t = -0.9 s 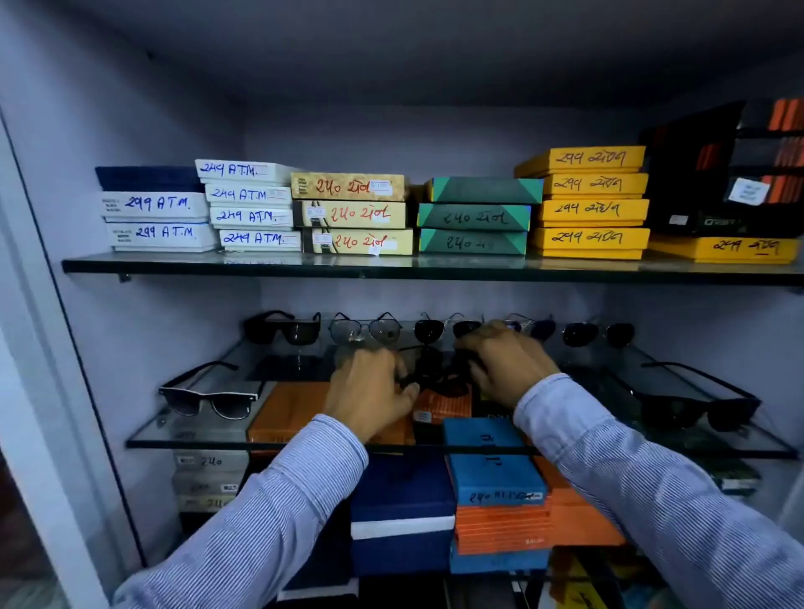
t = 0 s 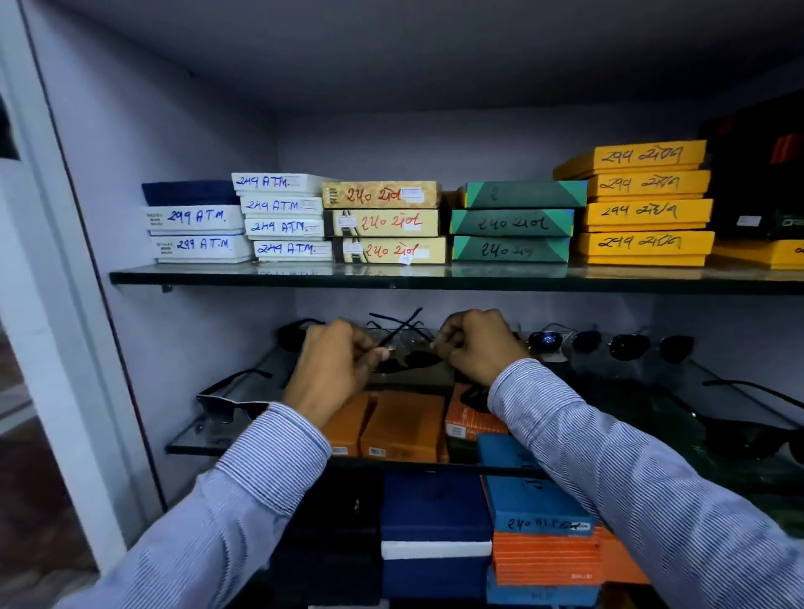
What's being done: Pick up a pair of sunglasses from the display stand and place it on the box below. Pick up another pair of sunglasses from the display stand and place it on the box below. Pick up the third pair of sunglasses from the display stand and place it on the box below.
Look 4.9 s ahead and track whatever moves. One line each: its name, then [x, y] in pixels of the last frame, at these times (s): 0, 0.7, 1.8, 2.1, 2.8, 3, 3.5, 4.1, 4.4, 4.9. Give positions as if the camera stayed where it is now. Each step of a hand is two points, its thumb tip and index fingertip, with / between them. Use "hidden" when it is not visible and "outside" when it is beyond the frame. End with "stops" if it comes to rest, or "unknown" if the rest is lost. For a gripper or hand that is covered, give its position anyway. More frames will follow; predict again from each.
dark rounded sunglasses: [404, 359] [357, 362] [343, 416] [363, 416] stops
brown-tinted square sunglasses: hidden hidden [508, 376] [493, 391] [487, 365] [469, 360] [460, 371] [464, 417] stops
black sunglasses: hidden hidden hidden hidden hidden hidden hidden [496, 376] [496, 376] [519, 376]
left hand: [385, 349]/[377, 349] [334, 366]/[335, 362] [330, 387]/[325, 383] [435, 370]/[427, 372] [471, 368]/[469, 364] [476, 363]/[481, 365] [440, 352]/[452, 324] [438, 390]/[434, 382] [445, 383]/[434, 382] [484, 358]/[475, 351]
right hand: [440, 349]/[439, 350] [418, 363]/[412, 354] [393, 389]/[412, 385] [515, 360]/[504, 348] [518, 345]/[514, 333] [485, 331]/[485, 354] [499, 341]/[492, 342] [512, 373]/[518, 380] [511, 367]/[527, 373] [540, 375]/[545, 362]

